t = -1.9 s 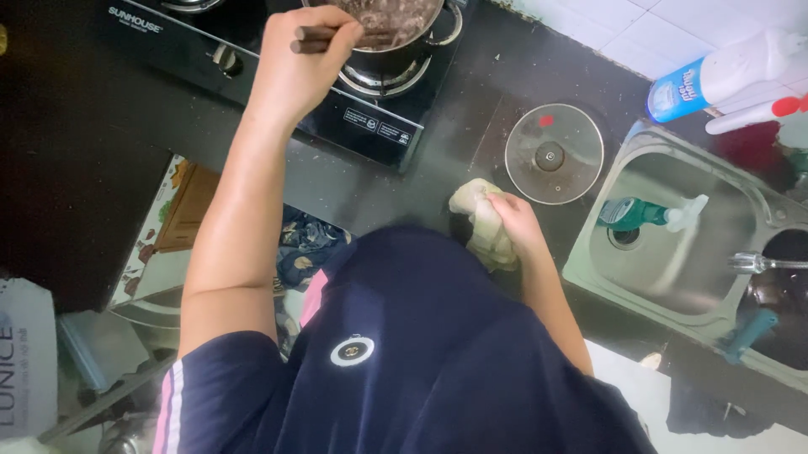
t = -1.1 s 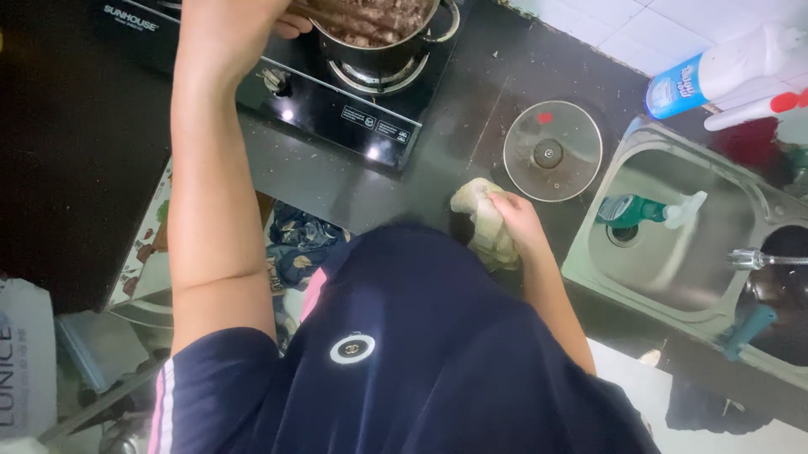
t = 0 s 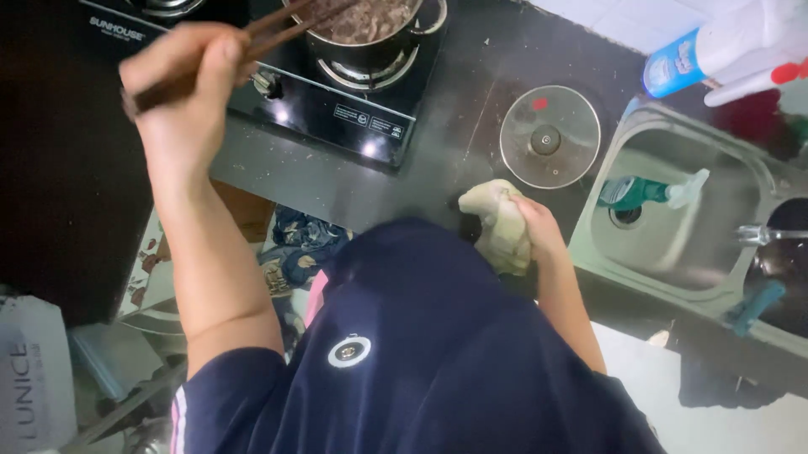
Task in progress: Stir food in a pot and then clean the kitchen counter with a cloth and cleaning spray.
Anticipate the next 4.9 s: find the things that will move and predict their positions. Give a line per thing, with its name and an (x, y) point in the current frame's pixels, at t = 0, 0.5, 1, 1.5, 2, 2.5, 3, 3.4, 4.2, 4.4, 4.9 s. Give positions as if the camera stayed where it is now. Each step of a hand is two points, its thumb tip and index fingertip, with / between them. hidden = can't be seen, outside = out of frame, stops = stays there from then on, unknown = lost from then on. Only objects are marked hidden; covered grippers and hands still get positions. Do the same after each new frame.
long wooden chopsticks: (259, 38) (311, 98) (309, 108) (309, 115) (312, 111) (306, 111) (291, 124) (273, 140) (234, 124) (228, 123) (227, 134)
pale green cloth: (500, 224) (528, 234) (532, 223) (535, 219) (528, 203) (529, 197) (529, 181) (543, 139) outside outside outside
glass pot lid with red mark: (549, 137) (549, 137) (549, 137) (549, 137) (549, 137) (549, 137) (511, 129) (511, 86) outside outside outside
left hand: (236, 43)/(242, 40) (316, 158)/(311, 149) (311, 160)/(308, 151) (308, 160)/(304, 152) (306, 157)/(303, 147) (300, 162)/(296, 153) (288, 172)/(284, 164) (267, 180)/(267, 172) (222, 203)/(226, 187) stops
right hand: (513, 200)/(501, 199) (562, 219)/(546, 208) (568, 208)/(549, 196) (565, 197)/(545, 187) (548, 175)/(535, 169) (548, 162)/(536, 159) (545, 148)/(541, 147) (555, 108)/(554, 106) outside outside outside

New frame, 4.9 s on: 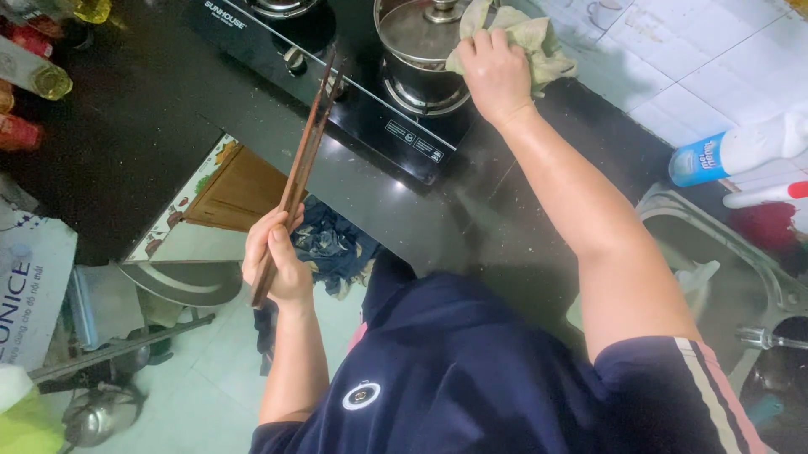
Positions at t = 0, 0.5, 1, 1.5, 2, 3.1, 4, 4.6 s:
long wooden chopsticks: (303, 164) (303, 170) (325, 165) (401, 177) (478, 214) (598, 302) (600, 303) (545, 282)
pale green cloth: (528, 45) (525, 58) (516, 119) (564, 270) (559, 317) (548, 340) (546, 323) (547, 347)
glass pot lid with red mark: (434, 21) (434, 20) (436, 60) stops
left hand: (274, 227)/(282, 213) (274, 230)/(283, 217) (268, 236)/(278, 222) (293, 226)/(312, 217) (359, 229)/(377, 225) (520, 318)/(538, 317) (502, 297)/(516, 284) (481, 271)/(491, 262)
right hand: (470, 64)/(468, 48) (469, 74)/(460, 50) (508, 100)/(522, 74) (569, 252)/(567, 242) (574, 299)/(569, 290) (564, 310)/(553, 292) (566, 302)/(560, 293) (567, 325)/(558, 314)

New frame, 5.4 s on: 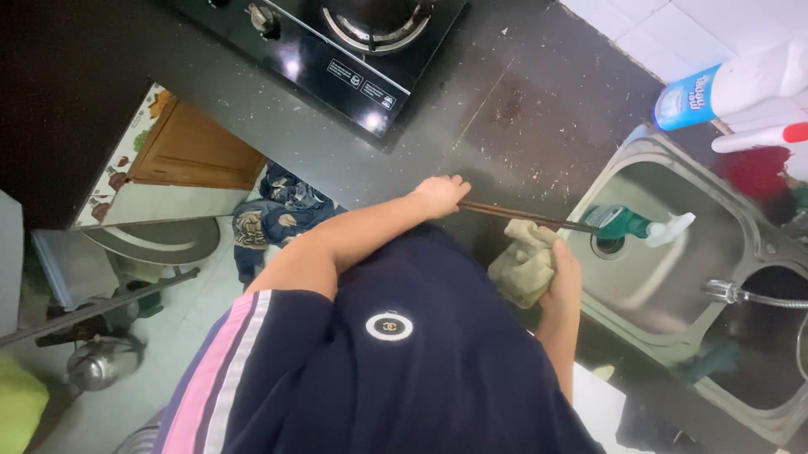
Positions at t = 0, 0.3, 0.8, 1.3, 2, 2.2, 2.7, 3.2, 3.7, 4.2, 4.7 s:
pale green cloth: (523, 262) (516, 230) (513, 204) (502, 143) (488, 53) (504, 29) (514, 17) (465, 121) (474, 60) (554, 79) (505, 81)
left hand: (456, 211)/(460, 192) (469, 203)/(475, 178) (363, 200)/(362, 169) (363, 211)/(355, 156) (366, 223)/(355, 167) (365, 223)/(354, 167) (360, 224)/(350, 168) stops
right hand: (557, 241)/(540, 229) (543, 224)/(535, 197) (529, 206)/(531, 185) (517, 129)/(530, 111) (442, 47)/(442, 44) (459, 14)/(458, 11) (468, 13)/outside (424, 123)/(423, 105) (430, 52)/(431, 50) (512, 55)/(524, 37) (461, 45)/(472, 29)

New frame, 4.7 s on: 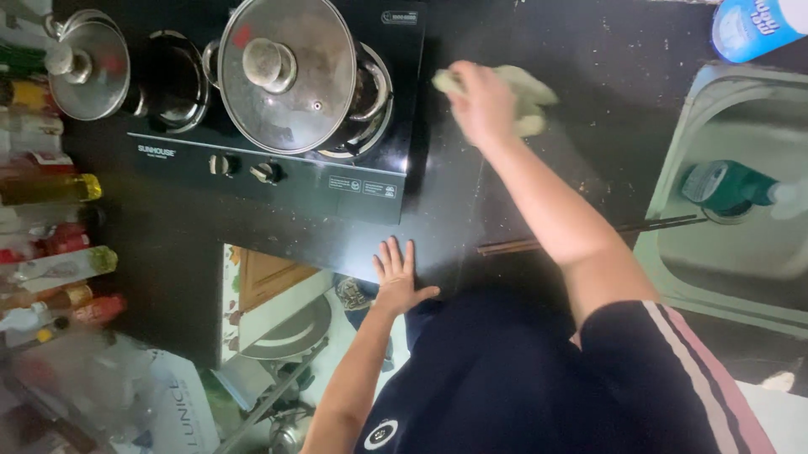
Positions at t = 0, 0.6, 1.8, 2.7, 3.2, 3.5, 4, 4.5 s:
pale green cloth: (515, 97) (468, 16) (415, 165) (479, 162) (458, 157) (465, 101) hidden hidden
right hand: (450, 88)/(454, 69) (409, 14)/(408, 19) (365, 187)/(362, 182) (434, 163)/(431, 147) (414, 169)/(413, 165) (418, 106)/(418, 104) unknown

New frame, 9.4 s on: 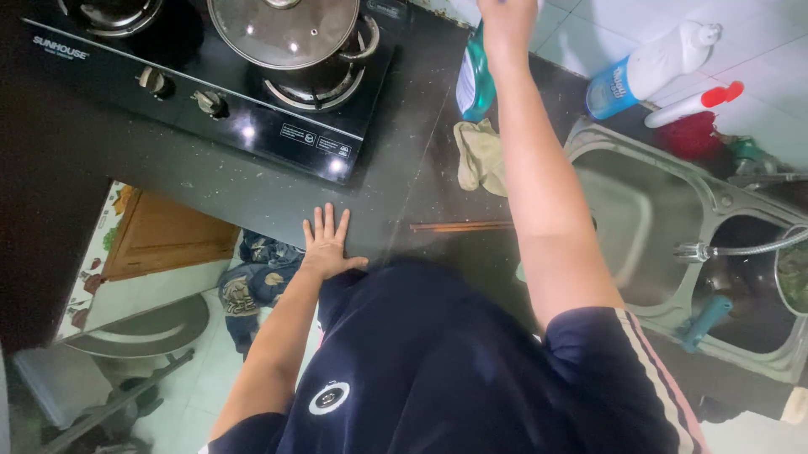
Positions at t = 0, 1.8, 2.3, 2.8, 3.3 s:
green spray bottle with white trigger: hidden (626, 241) (584, 270) (596, 289) (596, 289)
left hand: (366, 265)/(345, 210) (347, 269)/(325, 208) (346, 275)/(325, 219) (288, 215)/(246, 206) (300, 212)/(239, 202)

